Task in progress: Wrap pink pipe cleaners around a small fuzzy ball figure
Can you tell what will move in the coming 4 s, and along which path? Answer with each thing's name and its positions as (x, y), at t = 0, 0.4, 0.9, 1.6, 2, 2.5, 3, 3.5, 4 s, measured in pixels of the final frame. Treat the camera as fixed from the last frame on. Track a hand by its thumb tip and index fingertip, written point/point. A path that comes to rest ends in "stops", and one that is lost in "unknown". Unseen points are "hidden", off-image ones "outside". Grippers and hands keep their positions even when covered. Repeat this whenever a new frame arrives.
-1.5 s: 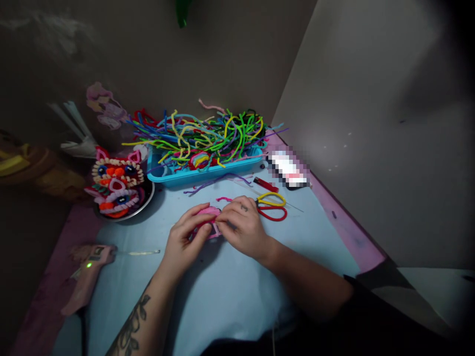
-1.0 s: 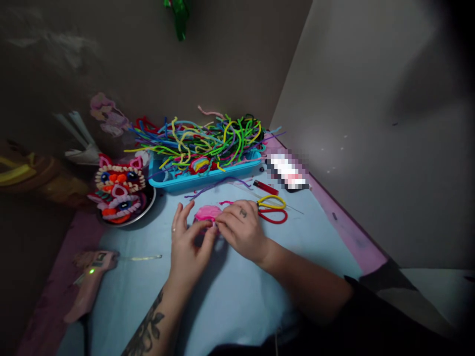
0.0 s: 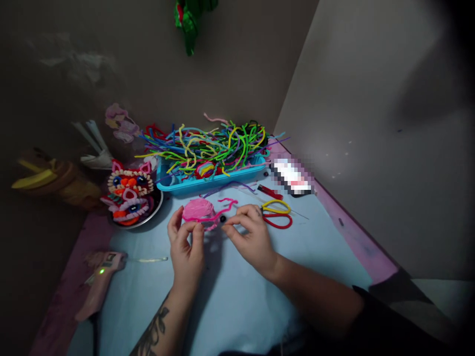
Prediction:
pink pipe cleaner ball figure: (199, 211) (211, 213) (213, 216) (214, 216) (214, 216) (191, 214) (199, 217) (201, 219) (206, 221)
left hand: (199, 226)/(202, 229) (214, 230)/(216, 232) (218, 232)/(220, 235) (211, 224)/(217, 229) (211, 225)/(216, 226) (191, 221)/(198, 222) (197, 222)/(200, 223) (200, 224)/(202, 227) (203, 224)/(207, 220)
right hand: (225, 224)/(226, 223) (224, 220)/(231, 219) (227, 216)/(235, 219) (222, 219)/(232, 220) (221, 220)/(233, 218) (225, 219)/(228, 218) (236, 207)/(232, 205) (230, 217)/(230, 221) (215, 230)/(214, 226)

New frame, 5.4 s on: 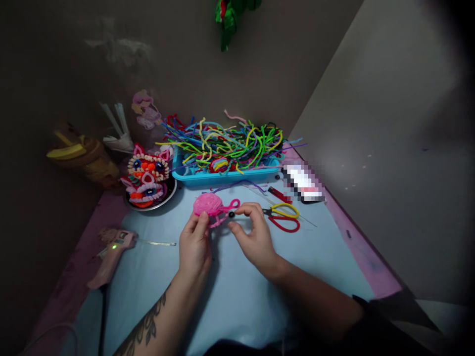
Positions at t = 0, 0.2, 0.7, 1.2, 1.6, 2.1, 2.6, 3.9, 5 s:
left hand: (207, 211)/(209, 215) (210, 212)/(211, 217) (215, 214)/(217, 217) (211, 211)/(211, 214) (215, 215)/(216, 217) (218, 216)/(221, 219) unknown
right hand: (231, 221)/(233, 214) (235, 220)/(239, 213) (231, 214)/(232, 218) (226, 219)/(224, 213) (222, 226)/(221, 222) (224, 223)/(223, 224) (224, 256)/(219, 268) (221, 234)/(212, 228) (230, 218)/(228, 216)

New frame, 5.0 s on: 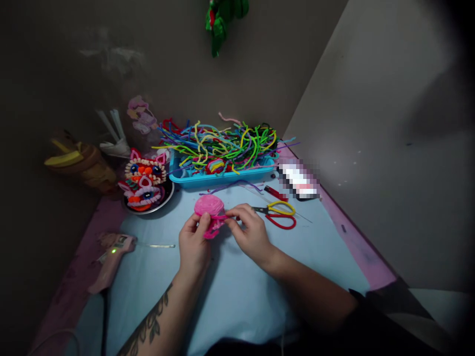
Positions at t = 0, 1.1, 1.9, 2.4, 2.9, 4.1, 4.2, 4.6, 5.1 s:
pink pipe cleaner ball figure: (209, 209) (215, 208) (217, 208) (214, 209) (214, 208) (223, 227) (219, 223) stops
left hand: (209, 213)/(210, 216) (218, 217)/(220, 219) (220, 217)/(221, 220) unknown
right hand: (227, 218)/(225, 216) (231, 215)/(226, 216) (228, 219)/(226, 221) (237, 207)/(238, 212) (224, 214)/(224, 213) (230, 217)/(230, 216) (235, 213)/(233, 208) (227, 222)/(225, 218) (232, 219)/(228, 214)

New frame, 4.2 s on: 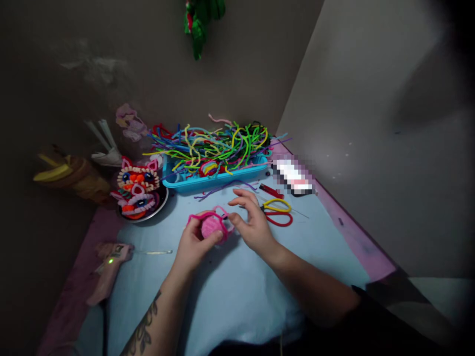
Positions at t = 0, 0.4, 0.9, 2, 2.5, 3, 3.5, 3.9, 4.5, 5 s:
pink pipe cleaner ball figure: (213, 226) (210, 225) (212, 228) (218, 233) (219, 219) (221, 226) (221, 228) (217, 225) (214, 225) (221, 213)
left hand: (223, 232)/(213, 213) (216, 231)/(205, 220) (215, 229)/(207, 219) (218, 231)/(213, 219) (217, 230)/(214, 223) (221, 228)/(223, 229) (222, 230)/(225, 232) (221, 229)/(222, 227) (222, 230)/(219, 237) (208, 219)/(196, 204)
right hand: (228, 215)/(226, 210) (221, 225)/(218, 221) (225, 221)/(221, 218) (229, 220)/(222, 224) (230, 216)/(219, 215) (225, 221)/(230, 214) (225, 223)/(233, 215) (222, 223)/(232, 214) (226, 222)/(233, 217) (234, 204)/(245, 201)

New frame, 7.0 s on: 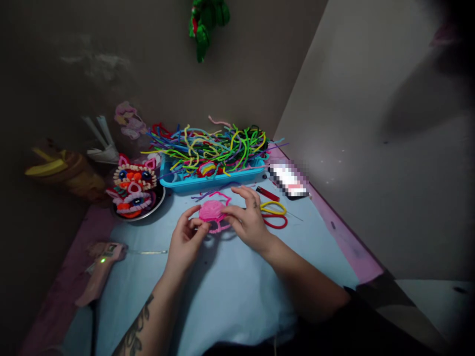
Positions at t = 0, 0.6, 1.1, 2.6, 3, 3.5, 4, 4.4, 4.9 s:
pink pipe cleaner ball figure: (212, 213) (219, 221) (214, 238) (212, 211) (212, 213) (214, 213) (192, 161) (192, 149) (199, 151)
left hand: (210, 223)/(200, 207) (209, 224)/(208, 210) (209, 240)/(224, 219) (213, 223)/(199, 220) (213, 225)/(200, 222) (213, 219)/(199, 215) (191, 177)/(173, 153) (192, 160)/(180, 140) (196, 156)/(196, 147)
right hand: (228, 215)/(222, 212) (223, 225)/(214, 226) (218, 239)/(213, 242) (218, 220)/(221, 223) (218, 222)/(220, 225) (217, 221)/(221, 225) (198, 174)/(207, 183) (198, 158)/(204, 167) (208, 159)/(206, 155)

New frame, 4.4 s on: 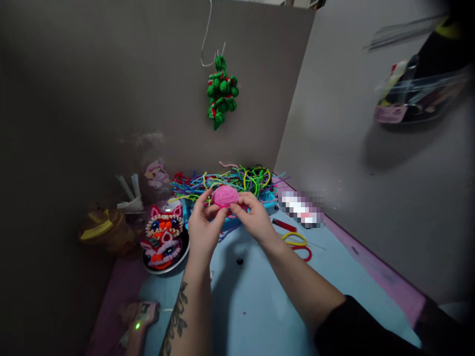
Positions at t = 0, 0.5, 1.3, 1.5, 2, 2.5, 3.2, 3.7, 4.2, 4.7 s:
left hand: (228, 207)/(212, 190) (228, 203)/(223, 193) (231, 205)/(229, 199) (232, 207)/(226, 199) (230, 204)/(220, 196) (233, 205)/(222, 193) (221, 201)/(209, 194) (223, 205)/(213, 196) (230, 204)/(220, 197) (225, 204)/(216, 195)
right hand: (230, 204)/(236, 211) (236, 203)/(235, 200) (237, 202)/(235, 205) (235, 202)/(236, 205) (234, 202)/(235, 204) (233, 204)/(237, 210) (239, 210)/(239, 212) (242, 205)/(242, 204) (232, 210)/(240, 211) (229, 212)/(226, 208)

